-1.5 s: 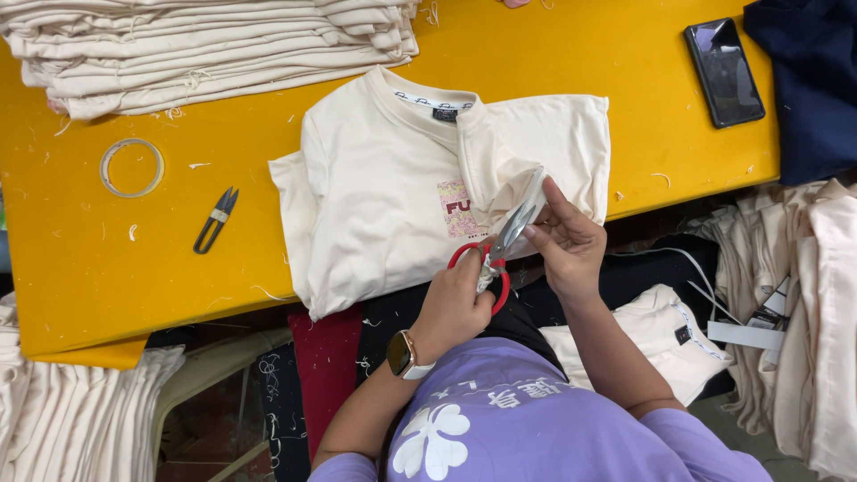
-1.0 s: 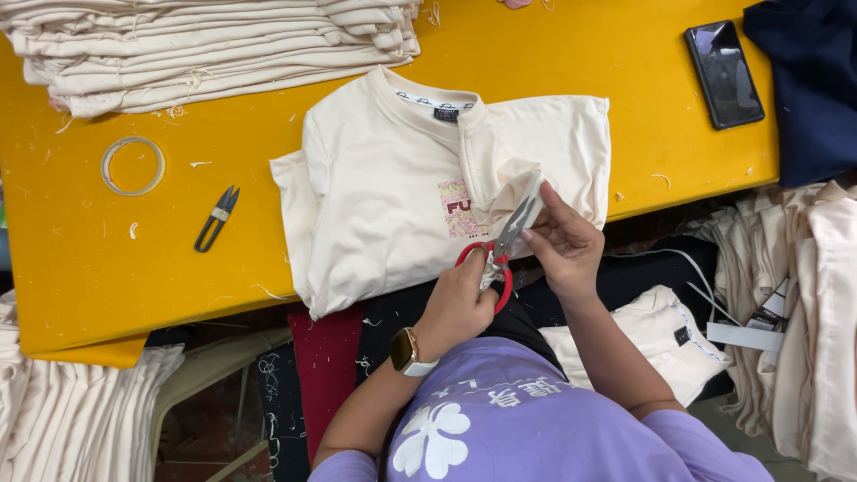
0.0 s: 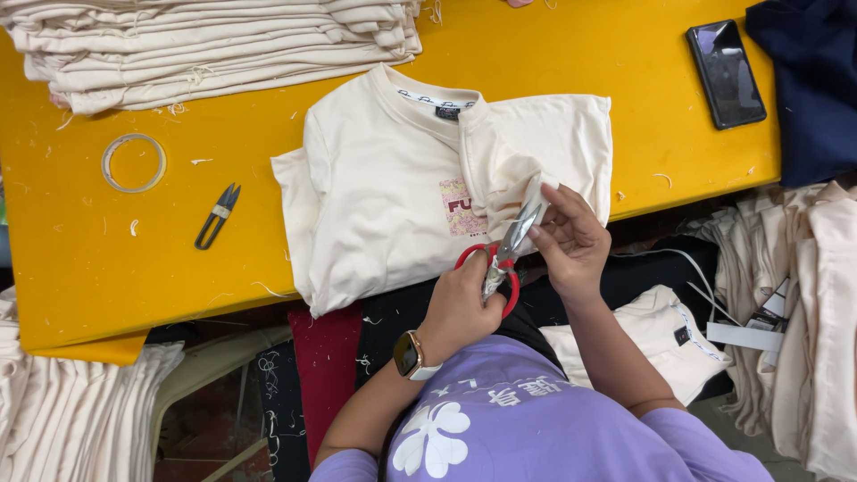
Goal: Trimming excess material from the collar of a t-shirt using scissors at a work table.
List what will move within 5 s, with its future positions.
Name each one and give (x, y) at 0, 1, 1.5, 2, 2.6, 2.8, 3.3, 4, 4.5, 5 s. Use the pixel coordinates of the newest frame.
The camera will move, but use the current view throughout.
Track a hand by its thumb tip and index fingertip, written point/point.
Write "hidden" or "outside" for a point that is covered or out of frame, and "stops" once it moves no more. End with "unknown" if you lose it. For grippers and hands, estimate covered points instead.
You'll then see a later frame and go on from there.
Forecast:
red-handled scissors: (502, 257) (504, 260) (505, 256) (506, 253) (504, 248) (476, 238) (471, 254) (462, 250) (463, 251) (485, 264)
left hand: (494, 293)/(492, 275) (495, 298)/(493, 281) (497, 295)/(494, 278) (499, 293)/(497, 276) (503, 285)/(501, 264) (512, 259)/(492, 233) (501, 276)/(488, 259) (493, 274)/(480, 257) (494, 273)/(483, 257) (497, 289)/(486, 269)
right hand: (531, 227)/(552, 187) (537, 226)/(554, 191) (532, 229)/(552, 189) (526, 231)/(551, 184) (521, 239)/(547, 185) (516, 247)/(550, 183) (565, 217)/(586, 155) (549, 222)/(577, 154) (528, 224)/(563, 162) (530, 225)/(554, 179)

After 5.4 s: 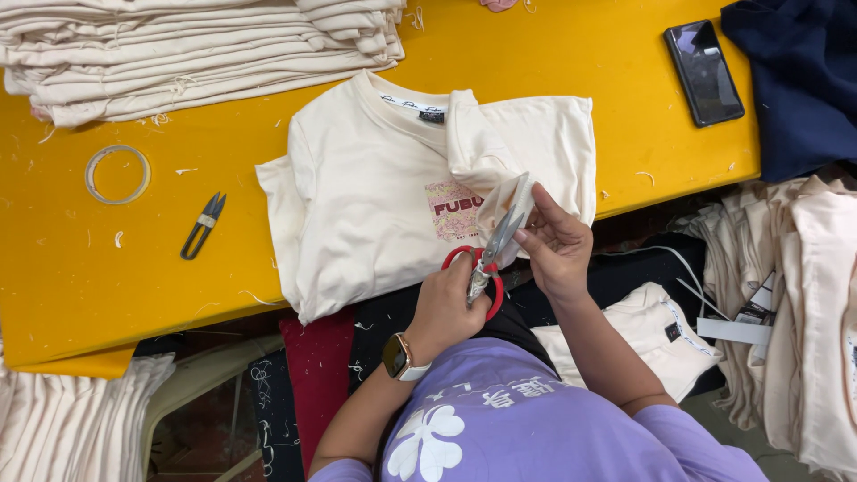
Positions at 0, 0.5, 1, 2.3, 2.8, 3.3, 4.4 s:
red-handled scissors: (486, 262) (489, 262) (491, 258) (454, 216) (473, 175) (478, 200) (421, 195)
left hand: (482, 295)/(475, 278) (486, 296)/(482, 279) (488, 292)/(484, 276) (489, 243)/(476, 211) (496, 200)/(489, 178) (507, 228)/(500, 201) (454, 215)/(438, 196)
right hand: (514, 236)/(538, 186) (513, 239)/(538, 191) (509, 240)/(533, 191) (556, 182)/(568, 114) (496, 221)/(516, 206) (546, 200)/(545, 173) (521, 220)/(546, 163)

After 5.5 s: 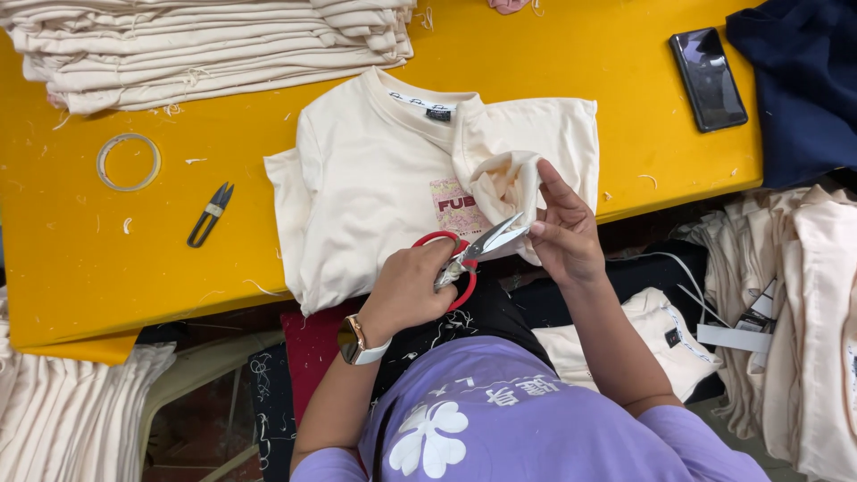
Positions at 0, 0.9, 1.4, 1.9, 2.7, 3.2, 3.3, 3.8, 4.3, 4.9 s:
cream FUBU t-shirt: (423, 185) (423, 187) (444, 179) (419, 169) (411, 166) (458, 176) (458, 171) (455, 173) (459, 172) (452, 167)
red-handled scissors: (462, 258) (197, 206) stops
left hand: (446, 289)/(447, 269) (212, 225)/(196, 215) (308, 109)/(299, 114) (287, 146)/(287, 135) (340, 128)/(335, 88) (389, 122)/(398, 116) (390, 123)/(400, 118) (422, 230)/(420, 203) (346, 242)/(344, 230) (313, 245)/(312, 205)
right hand: (532, 229)/(543, 164) (666, 141)/(674, 138) (417, 98)/(419, 68) (455, 60)/outside (430, 80)/(431, 58) (433, 241)/(432, 244) (440, 224)/(440, 231) (430, 217)/(430, 212) (478, 197)/(456, 189) (518, 185)/(480, 175)

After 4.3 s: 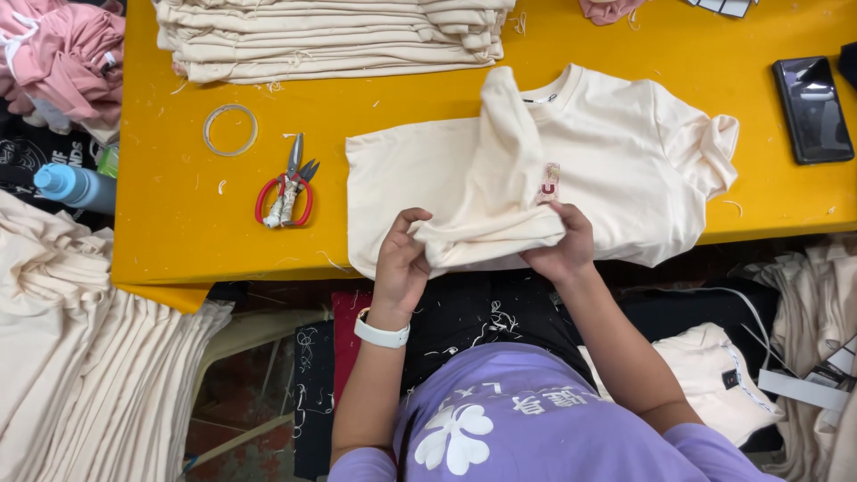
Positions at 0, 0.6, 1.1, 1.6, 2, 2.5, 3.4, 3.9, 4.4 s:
red-handled scissors: (289, 183) (289, 183) (289, 183) (289, 183) (289, 183) (289, 183) (369, 214) (433, 258) (450, 259)
left hand: (420, 229)/(420, 217) (395, 226)/(397, 189) (428, 254)/(433, 214) (444, 239)/(431, 216) (474, 267)/(488, 252) (478, 251)/(494, 222) (391, 239)/(377, 209) (429, 291)/(426, 260) (442, 295)/(442, 267)
right hand: (553, 202)/(532, 192) (598, 195)/(560, 181) (622, 189)/(602, 228) (612, 196)/(585, 217) (573, 206)/(543, 166) (581, 194)/(604, 179) (479, 213)/(488, 176) (480, 222)/(494, 185) (478, 224)/(493, 186)

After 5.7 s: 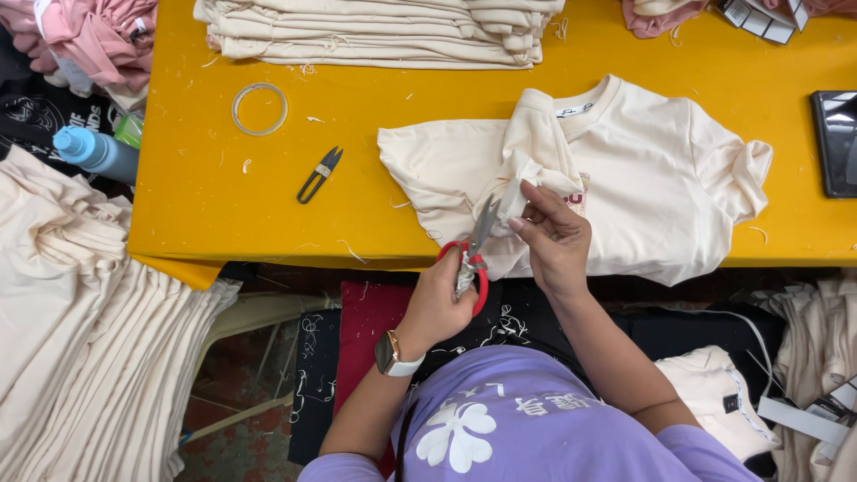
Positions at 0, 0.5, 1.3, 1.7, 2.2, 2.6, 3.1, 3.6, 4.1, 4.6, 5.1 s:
red-handled scissors: (470, 256) (475, 258) (486, 255) (491, 255) (491, 257) (493, 261) (495, 262) (498, 262) (500, 263) (501, 261) (453, 235)
left hand: (471, 286)/(470, 265) (468, 291)/(467, 265) (479, 287)/(479, 268) (486, 289)/(482, 273) (489, 293)/(486, 274) (489, 293)/(487, 276) (491, 294)/(489, 278) (492, 294)/(491, 279) (493, 295)/(492, 276) (497, 293)/(493, 274) (496, 256)/(472, 229)
right hand: (512, 221)/(531, 185) (511, 226)/(530, 186) (513, 228)/(534, 187) (512, 231)/(534, 188) (516, 231)/(534, 192) (521, 228)/(538, 192) (524, 231)/(540, 197) (527, 233)/(541, 202) (526, 238)/(542, 201) (521, 241)/(540, 194) (509, 262)/(518, 221)

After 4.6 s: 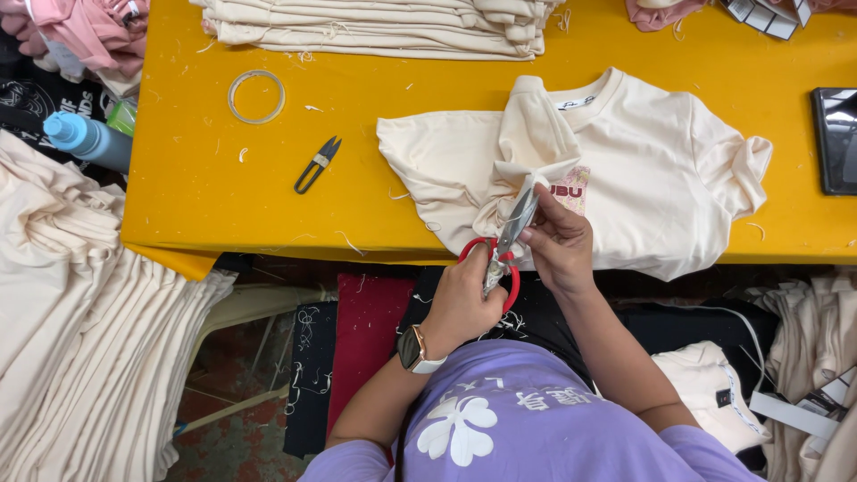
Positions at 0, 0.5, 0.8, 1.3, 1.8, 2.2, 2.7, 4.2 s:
red-handled scissors: (501, 254) (453, 227) (456, 245) (446, 245) (455, 261) (472, 269) (480, 267) (497, 260)
left hand: (496, 287)/(492, 268) (496, 249)/(472, 221) (488, 270)/(474, 248) (480, 271)/(466, 253) (470, 286)/(460, 267) (467, 293)/(463, 279) (472, 295)/(470, 282) (493, 292)/(488, 277)
right hand: (521, 235)/(541, 187) (508, 255)/(518, 215) (529, 237)/(528, 182) (528, 224)/(553, 159) (500, 231)/(508, 195) (507, 235)/(520, 192) (517, 230)/(525, 202) (519, 235)/(536, 193)

